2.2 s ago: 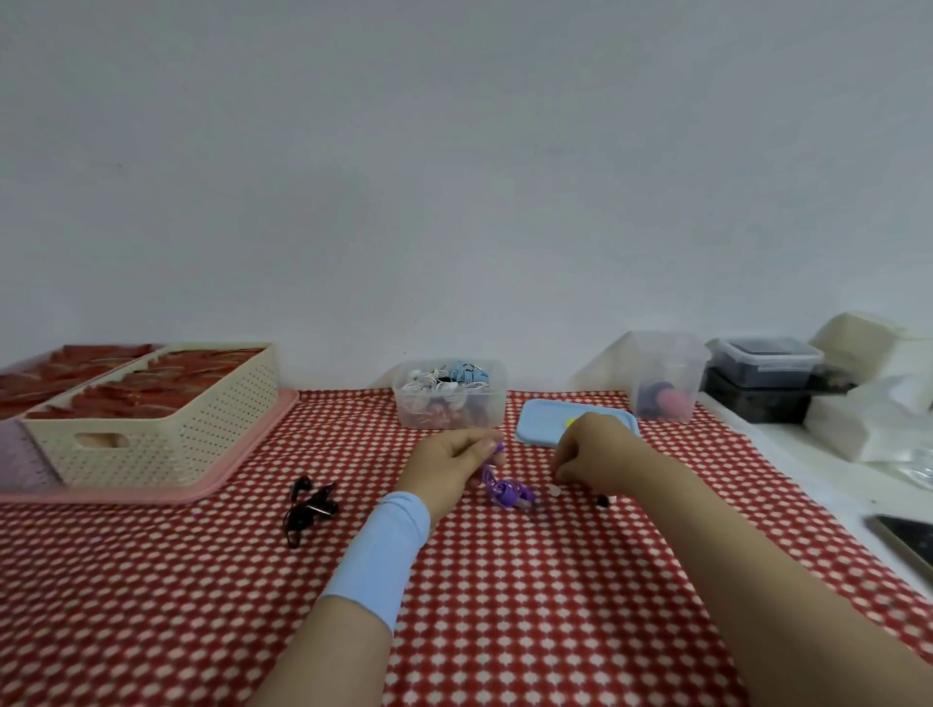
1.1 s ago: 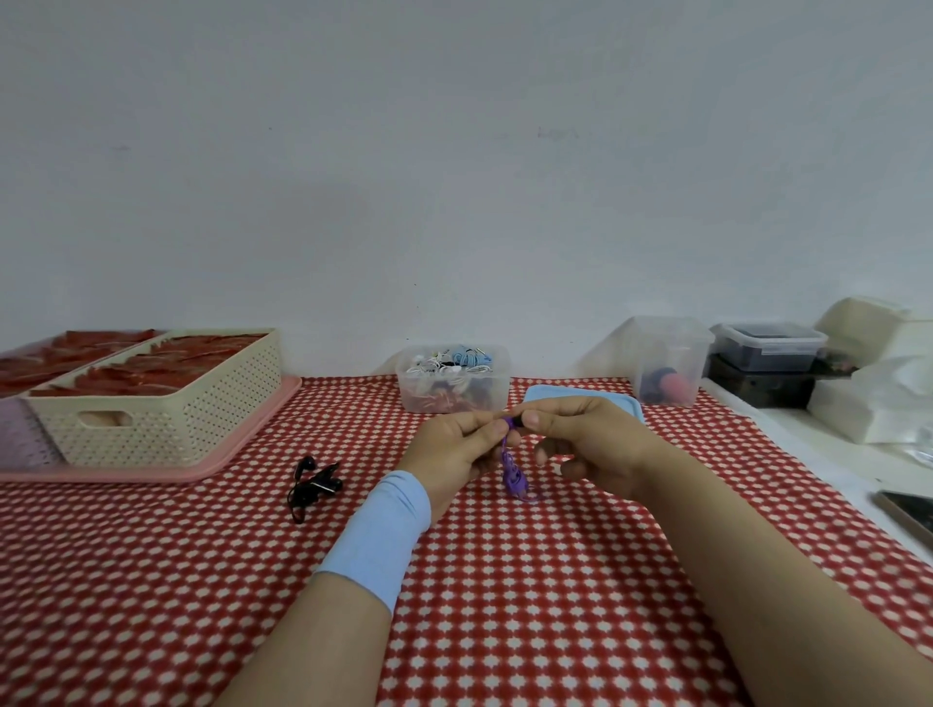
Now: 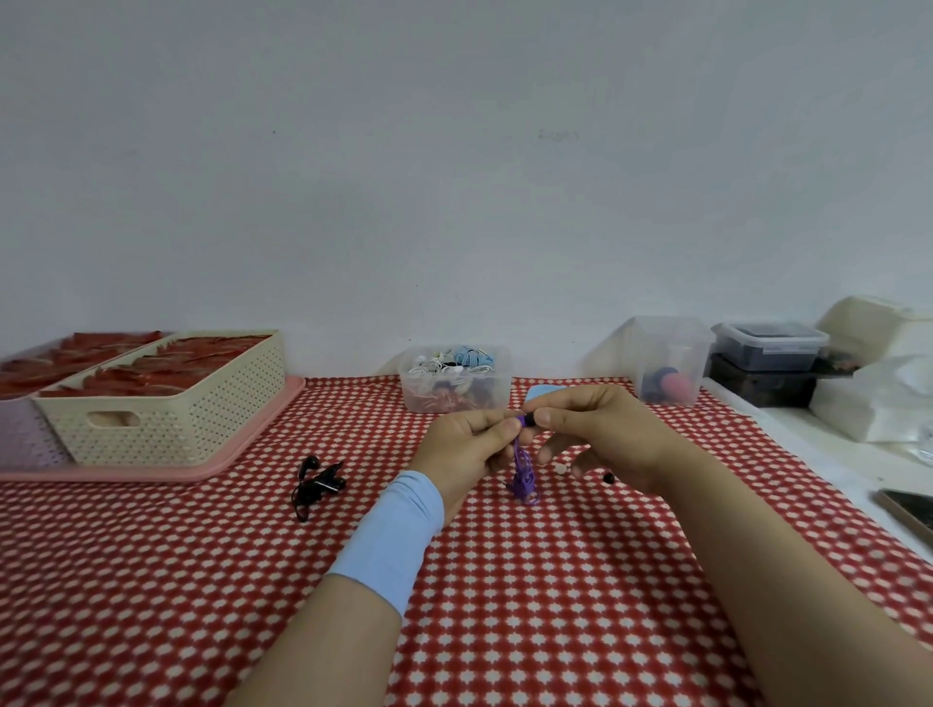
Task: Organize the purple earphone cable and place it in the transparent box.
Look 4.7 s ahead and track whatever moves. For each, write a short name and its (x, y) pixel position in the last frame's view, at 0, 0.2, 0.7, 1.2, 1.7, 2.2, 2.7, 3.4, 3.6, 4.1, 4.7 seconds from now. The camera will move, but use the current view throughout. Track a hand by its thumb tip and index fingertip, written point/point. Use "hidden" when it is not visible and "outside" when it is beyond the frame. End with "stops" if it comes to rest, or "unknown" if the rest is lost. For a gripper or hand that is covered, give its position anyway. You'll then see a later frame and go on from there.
purple earphones: (523, 475) (524, 478) (520, 478) (520, 475) (521, 475) (525, 482) (524, 478) (518, 480) (516, 480) (506, 484) (491, 487)
black ear tip: (529, 420) (528, 421) (524, 421) (526, 422) (528, 424) (530, 425) (524, 420) (516, 426) (505, 421) (470, 425) hidden
left hand: (517, 425)/(530, 421) (516, 425)/(532, 422) (512, 425)/(524, 418) (511, 422)/(515, 414) (517, 425)/(518, 416) (521, 430)/(530, 419) (517, 426)/(530, 418) (510, 431)/(511, 417) (503, 434)/(510, 404) (482, 448)/(479, 420) (480, 429)/(485, 419)
right hand: (539, 416)/(520, 416) (537, 417)/(519, 416) (530, 420)/(518, 413) (522, 427)/(515, 416) (523, 416)/(515, 420) (531, 419)/(518, 425) (527, 419)/(515, 420) (570, 407)/(561, 409) (598, 467)/(590, 459) (531, 466)/(526, 454) (528, 450)/(527, 455)

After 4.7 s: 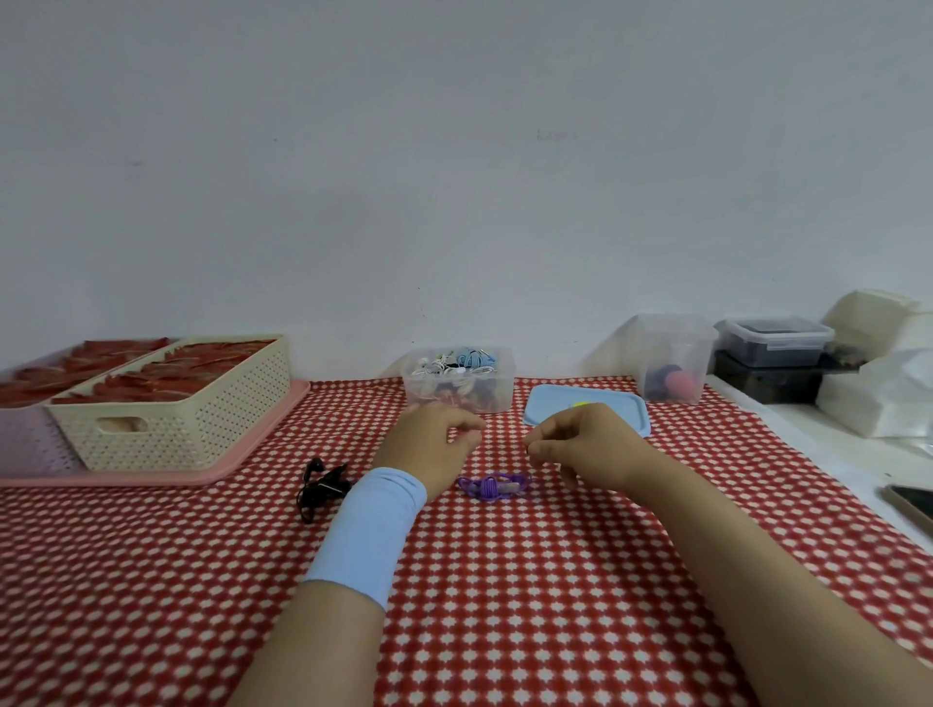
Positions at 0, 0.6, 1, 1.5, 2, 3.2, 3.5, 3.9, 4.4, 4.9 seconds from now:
purple earphones: (493, 487) (499, 477) (492, 464) (507, 462) (503, 471) (498, 467) (508, 469) (521, 478) (506, 474) (506, 471)
left hand: (482, 430)/(486, 420) (511, 456)/(516, 438) (500, 412)/(510, 409) (507, 409)/(523, 409) (511, 415)/(528, 419) (499, 416)/(512, 417) (503, 422)/(515, 420) (513, 424)/(524, 428) (513, 430)/(527, 429) (506, 416)/(518, 419)
right hand: (529, 450)/(528, 454) (518, 435)/(517, 440) (520, 424)/(515, 431) (525, 409)/(507, 414) (523, 414)/(509, 420) (510, 416)/(500, 411) (517, 416)/(510, 415) (520, 424)/(508, 428) (521, 429)/(514, 431) (518, 414)/(509, 418)

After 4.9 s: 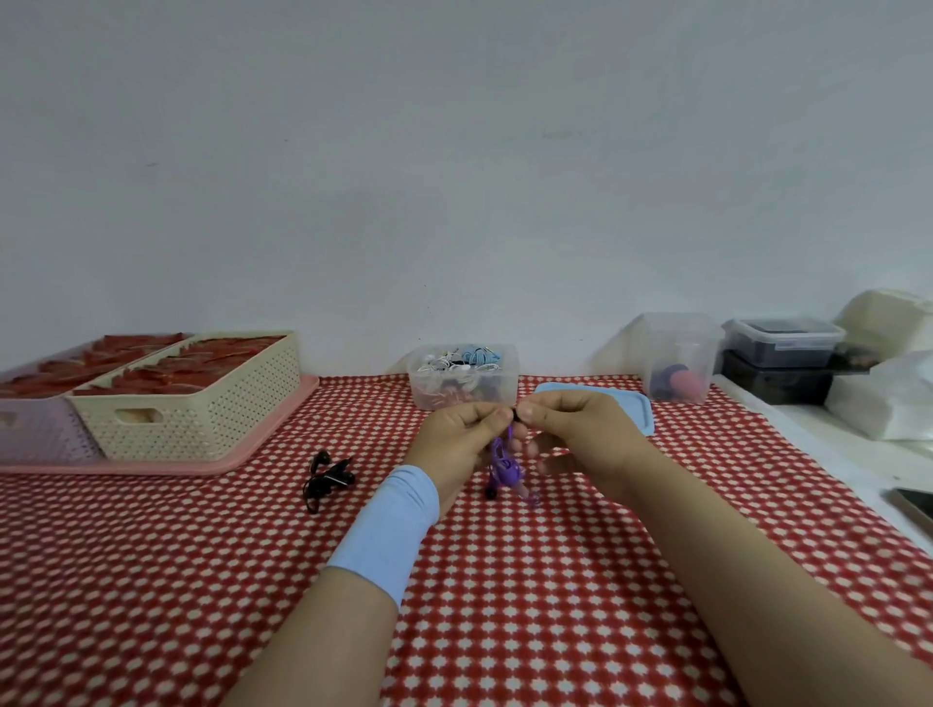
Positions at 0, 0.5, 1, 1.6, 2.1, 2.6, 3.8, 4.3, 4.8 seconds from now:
purple earphones: (506, 466) (503, 471) (500, 475) (505, 470) (509, 475) (508, 485) (516, 451) (495, 463) (489, 358)
black ear tip: (515, 414) (517, 416) (519, 413) (522, 410) (522, 419) (523, 426) (486, 414) hidden hidden
left hand: (507, 412)/(519, 416) (509, 422)/(513, 413) (514, 416)/(523, 403) (509, 417)/(516, 406) (511, 427)/(524, 419) (511, 434)/(529, 423) (495, 436)/(493, 413) (487, 441)/(482, 425) (457, 356)/(459, 336)
right hand: (518, 411)/(510, 415) (517, 421)/(514, 408) (519, 418)/(515, 422) (521, 415)/(513, 397) (524, 408)/(511, 405) (521, 419)/(507, 425) (511, 477)/(508, 462) (474, 485)/(496, 474) (487, 372)/(491, 373)

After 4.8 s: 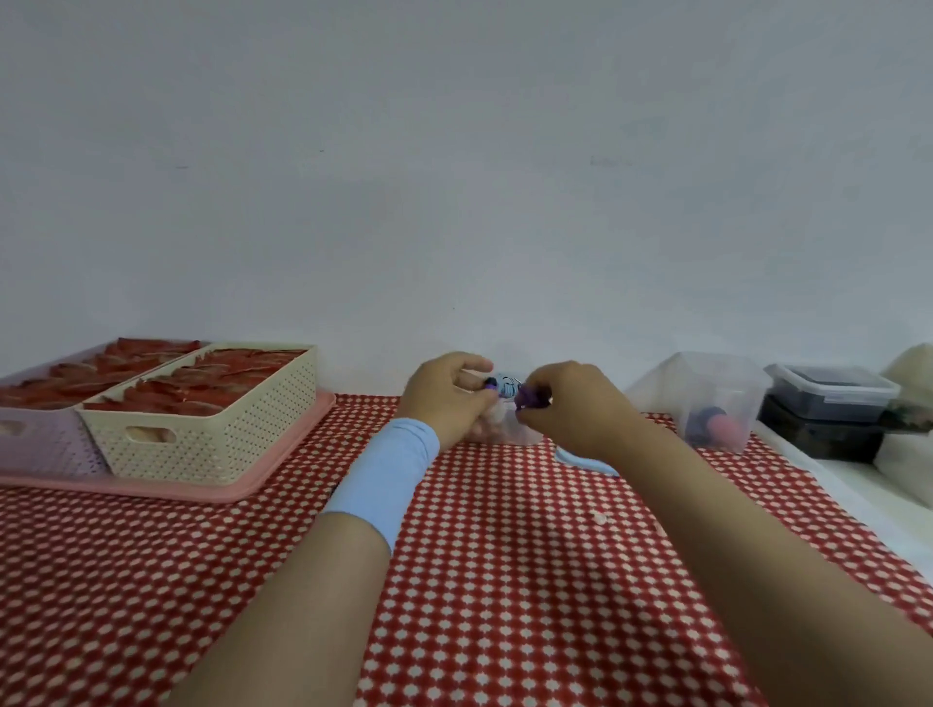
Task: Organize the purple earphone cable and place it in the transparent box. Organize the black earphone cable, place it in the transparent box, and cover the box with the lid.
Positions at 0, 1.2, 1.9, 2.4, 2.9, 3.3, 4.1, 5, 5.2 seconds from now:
black earphones: (346, 521) (346, 521) (346, 521) (365, 519) (501, 515) (512, 519) (519, 524) (550, 536) (547, 537)
white ear tip: (599, 518) (599, 518) (599, 518) (599, 518) (599, 518) (579, 497) (539, 456) (549, 458) (549, 461)
left hand: (492, 393)/(494, 371) (508, 386)/(509, 388) (369, 475)/(363, 481) (343, 492)/(357, 470) (512, 453)/(523, 443) (519, 456)/(538, 449) (515, 452)/(535, 443) (534, 452)/(554, 459) (536, 456)/(553, 466)
right hand: (522, 411)/(526, 413) (533, 377)/(520, 383) (395, 463)/(362, 464) (384, 514)/(381, 508) (568, 477)/(559, 474) (570, 498)/(575, 502) (546, 449)/(532, 449) (551, 455)/(535, 450) (549, 457)/(538, 452)

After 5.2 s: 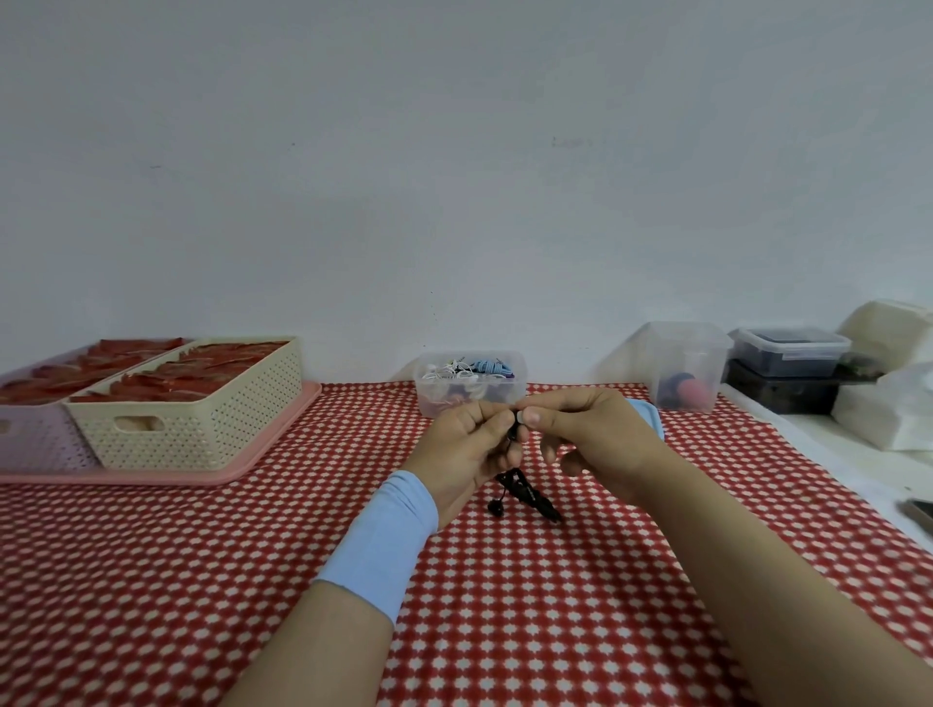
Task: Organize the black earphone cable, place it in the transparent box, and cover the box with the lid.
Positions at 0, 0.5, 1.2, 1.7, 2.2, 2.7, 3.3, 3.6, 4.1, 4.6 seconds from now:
white ear tip: (520, 415) (523, 414) (526, 418) (528, 421) (499, 423) (480, 428) (458, 456) hidden hidden hidden
white ear tip: (633, 480) (633, 480) (633, 480) (633, 480) (633, 480) hidden hidden hidden (524, 420) (520, 423)
left hand: (510, 416)/(527, 423) (511, 413)/(523, 413) (517, 431)/(522, 415) (512, 430)/(520, 415) (502, 435)/(517, 411) (480, 448)/(488, 425) (466, 436)/(481, 423) (486, 497)/(502, 489) (498, 427)/(511, 414) (513, 429)/(524, 416)
right hand: (522, 415)/(511, 411) (522, 420)/(516, 405) (524, 421)/(520, 415) (532, 411)/(519, 413) (590, 416)/(588, 429) (571, 462)/(572, 464) (526, 448)/(525, 456) (524, 455)/(522, 451) (525, 418)/(522, 417) (523, 423)/(511, 420)

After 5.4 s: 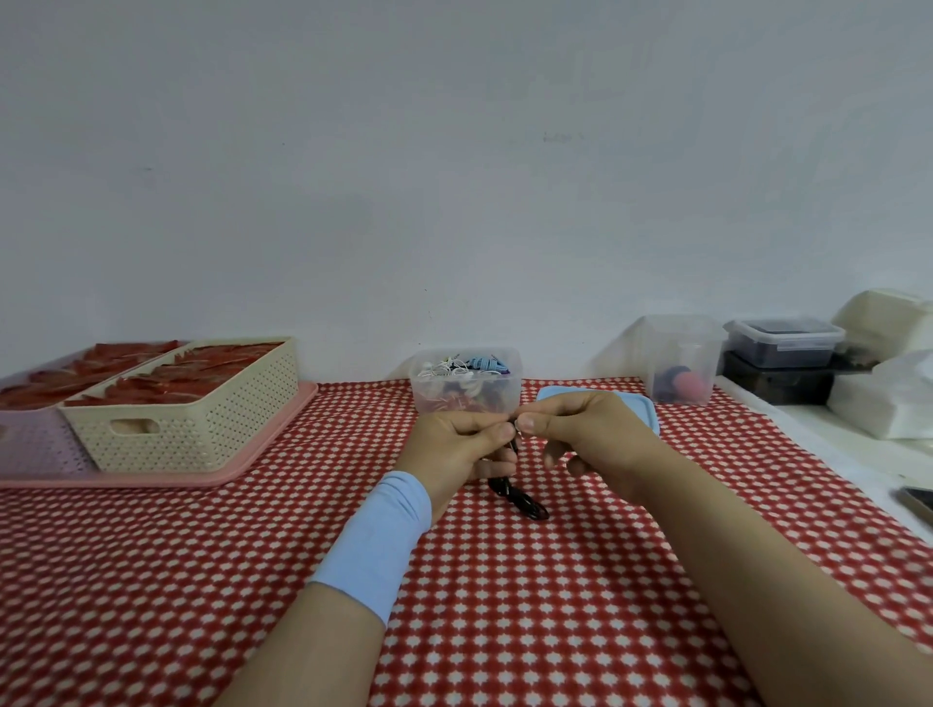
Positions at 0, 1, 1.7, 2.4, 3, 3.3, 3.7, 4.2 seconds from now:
black earphones: (516, 496) (518, 490) (518, 494) (515, 492) (518, 496) (516, 496) (494, 467) (481, 358)
white ear tip: (516, 424) (519, 409) (518, 417) (513, 416) (511, 417) (510, 417) (459, 416) hidden
left hand: (510, 428)/(520, 420) (511, 418)/(521, 410) (508, 419)/(512, 416) (504, 419)/(512, 414) (509, 430)/(520, 423) (501, 425)/(509, 418) (461, 431)/(470, 409) (435, 367)/(435, 355)
right hand: (515, 419)/(513, 419) (519, 403)/(513, 407) (519, 424)/(514, 412) (521, 408)/(512, 400) (520, 423)/(510, 421) (519, 406)/(510, 402) (488, 489)/(490, 462) (489, 376)/(484, 364)

